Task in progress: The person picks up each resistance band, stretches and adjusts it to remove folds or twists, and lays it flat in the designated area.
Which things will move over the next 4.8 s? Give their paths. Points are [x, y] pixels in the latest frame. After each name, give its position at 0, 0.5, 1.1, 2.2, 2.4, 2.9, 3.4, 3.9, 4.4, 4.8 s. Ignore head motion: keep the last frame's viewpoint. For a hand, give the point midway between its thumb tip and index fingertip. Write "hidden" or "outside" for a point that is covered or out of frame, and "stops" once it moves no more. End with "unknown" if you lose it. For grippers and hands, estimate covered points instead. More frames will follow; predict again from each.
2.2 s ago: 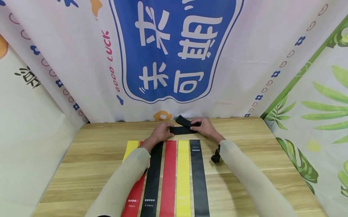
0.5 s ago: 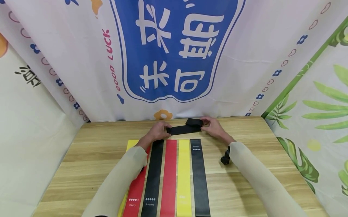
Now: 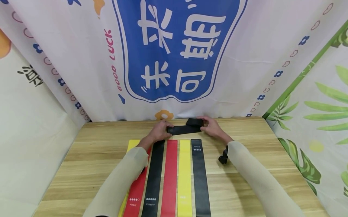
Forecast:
right hand: [194, 123] [196, 124] [197, 123] [202, 120] [203, 119] [205, 115] [207, 115] [206, 121] [208, 123] [209, 123]

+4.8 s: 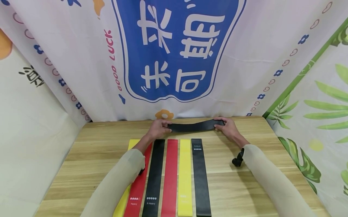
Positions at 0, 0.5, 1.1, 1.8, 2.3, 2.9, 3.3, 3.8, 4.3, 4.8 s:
black resistance band: [196, 127] [196, 127] [199, 126] [202, 130] [206, 131] [209, 140] [212, 147] [215, 157] [216, 166] [216, 171]
left hand: [167, 127] [168, 129] [172, 132] [180, 143] [187, 150] [199, 164] [207, 174] [214, 187] [218, 199] [219, 205]
right hand: [209, 122] [210, 119] [213, 116] [214, 113] [214, 112] [213, 115] [211, 120] [210, 128] [208, 137] [206, 140]

